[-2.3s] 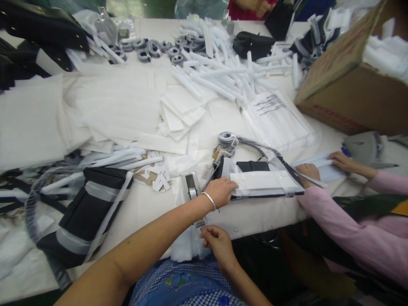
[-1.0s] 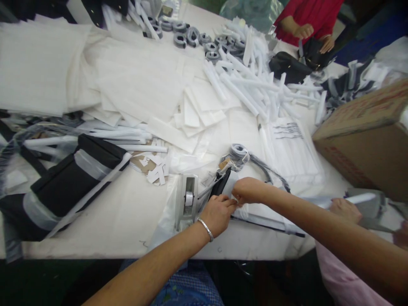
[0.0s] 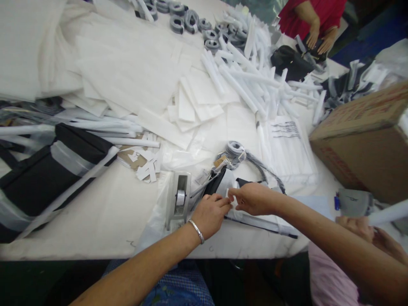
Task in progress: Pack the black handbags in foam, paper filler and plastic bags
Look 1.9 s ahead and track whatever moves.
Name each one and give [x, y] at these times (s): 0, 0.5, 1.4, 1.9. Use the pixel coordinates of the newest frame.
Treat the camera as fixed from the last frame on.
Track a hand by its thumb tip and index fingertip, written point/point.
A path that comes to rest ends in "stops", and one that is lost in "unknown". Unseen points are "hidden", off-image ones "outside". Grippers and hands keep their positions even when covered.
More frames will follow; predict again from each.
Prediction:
right hand: [239, 208]/[231, 201] [233, 205]/[233, 197] [235, 180]/[240, 176] [242, 181]/[243, 181]

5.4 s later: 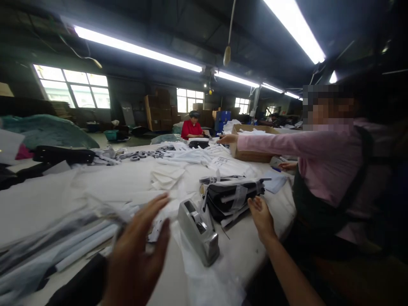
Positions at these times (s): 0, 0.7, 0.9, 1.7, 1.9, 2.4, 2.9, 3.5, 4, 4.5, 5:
clear plastic strip: [238, 201] [235, 193] [231, 190] [225, 184] [227, 183] [230, 188] [231, 189] [227, 192] stops
left hand: [192, 209]/[190, 190] [228, 199]/[233, 194] [229, 200]/[233, 194] [219, 176]/[217, 177] [226, 179]/[227, 181] [229, 187]/[231, 187] [230, 193]/[231, 189] [229, 195]/[228, 193] [227, 197]/[227, 190] [230, 200]/[230, 192] [232, 202]/[231, 197]
right hand: [249, 199]/[253, 196] [239, 189]/[235, 187] [234, 186]/[230, 185] [234, 185]/[229, 184] [234, 187]/[229, 185] [236, 188]/[232, 186] [237, 187]/[234, 188] [229, 189]/[227, 193] [226, 190]/[228, 193] [225, 191]/[226, 191] [222, 191]/[224, 189]

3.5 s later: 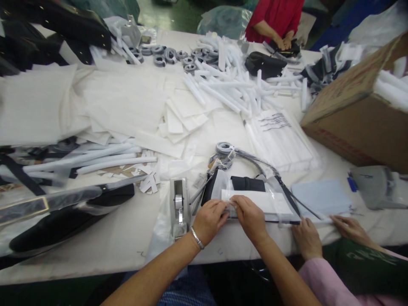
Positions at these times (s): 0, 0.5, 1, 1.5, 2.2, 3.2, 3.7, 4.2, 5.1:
clear plastic strip: [229, 202] [229, 201] [229, 200] [229, 197] [228, 196] [232, 203] hidden hidden [227, 243]
left hand: [228, 213]/[230, 208] [223, 213]/[230, 205] [224, 216]/[234, 207] [226, 217]/[232, 206] [224, 216]/[231, 206] [234, 204]/[236, 192] outside/[15, 281] unknown
right hand: [235, 202]/[230, 201] [232, 198]/[232, 200] [231, 195]/[233, 194] [230, 188]/[234, 187] [228, 185]/[234, 185] [231, 220]/[233, 204] unknown

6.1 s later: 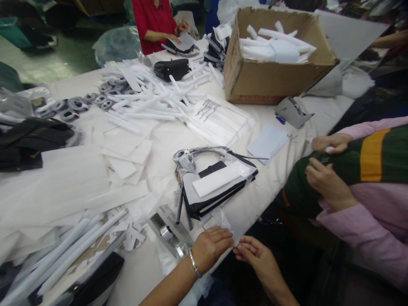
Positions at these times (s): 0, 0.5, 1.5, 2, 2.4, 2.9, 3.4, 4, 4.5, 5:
clear plastic strip: [223, 228] [225, 232] [206, 195] [204, 198] [200, 187] [201, 190] [203, 193] [207, 195] [202, 197] [200, 195]
left hand: [232, 246]/[237, 244] [230, 242]/[233, 241] [206, 190]/[209, 186] [191, 191]/[195, 188] [187, 163]/[185, 162] [201, 191]/[204, 189] [201, 192]/[204, 188] [204, 201]/[208, 198] [206, 212]/[209, 203] [203, 212]/[206, 202]
right hand: [238, 245]/[238, 241] [241, 241]/[235, 237] [217, 208]/[210, 211] [210, 195]/[202, 194] [212, 195]/[203, 195] [212, 195]/[205, 194] [213, 194]/[207, 193] [214, 194]/[209, 195] [206, 196]/[205, 198] [204, 194]/[204, 192]

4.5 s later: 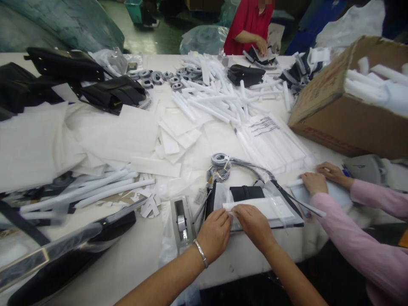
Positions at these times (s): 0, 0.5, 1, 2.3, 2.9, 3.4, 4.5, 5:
clear plastic strip: [231, 211] [229, 208] [229, 208] [224, 210] [222, 212] [222, 211] [226, 212] [222, 210]
piece of clear tape: hidden hidden hidden hidden [184, 276] [186, 269] [237, 228] [226, 209]
left hand: [230, 228]/[236, 221] [227, 227]/[234, 219] [227, 229]/[234, 219] [227, 231]/[227, 220] [226, 231]/[228, 220] [227, 232]/[228, 220] [223, 232]/[229, 216] [222, 230]/[230, 213]
right hand: [236, 213]/[232, 214] [233, 210]/[233, 207] [233, 204]/[233, 195] [184, 248]/[184, 247] [188, 292]/[185, 283] [188, 272]/[184, 277] [238, 233]/[239, 231] [232, 216]/[234, 214]

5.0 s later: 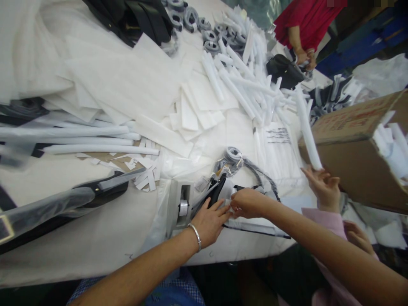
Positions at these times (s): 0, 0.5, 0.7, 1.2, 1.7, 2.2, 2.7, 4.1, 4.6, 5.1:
black handbag with plastic-wrapped buckle strap: [57, 208] [57, 208] [57, 208] [57, 208] [57, 208] [57, 208] [57, 208] [57, 208] [21, 228] outside
left hand: [225, 226]/[236, 213] [223, 225]/[236, 213] [223, 225]/[236, 212] [221, 225]/[234, 213] [217, 225]/[232, 212] [216, 229]/[233, 214] [215, 230]/[233, 213] unknown

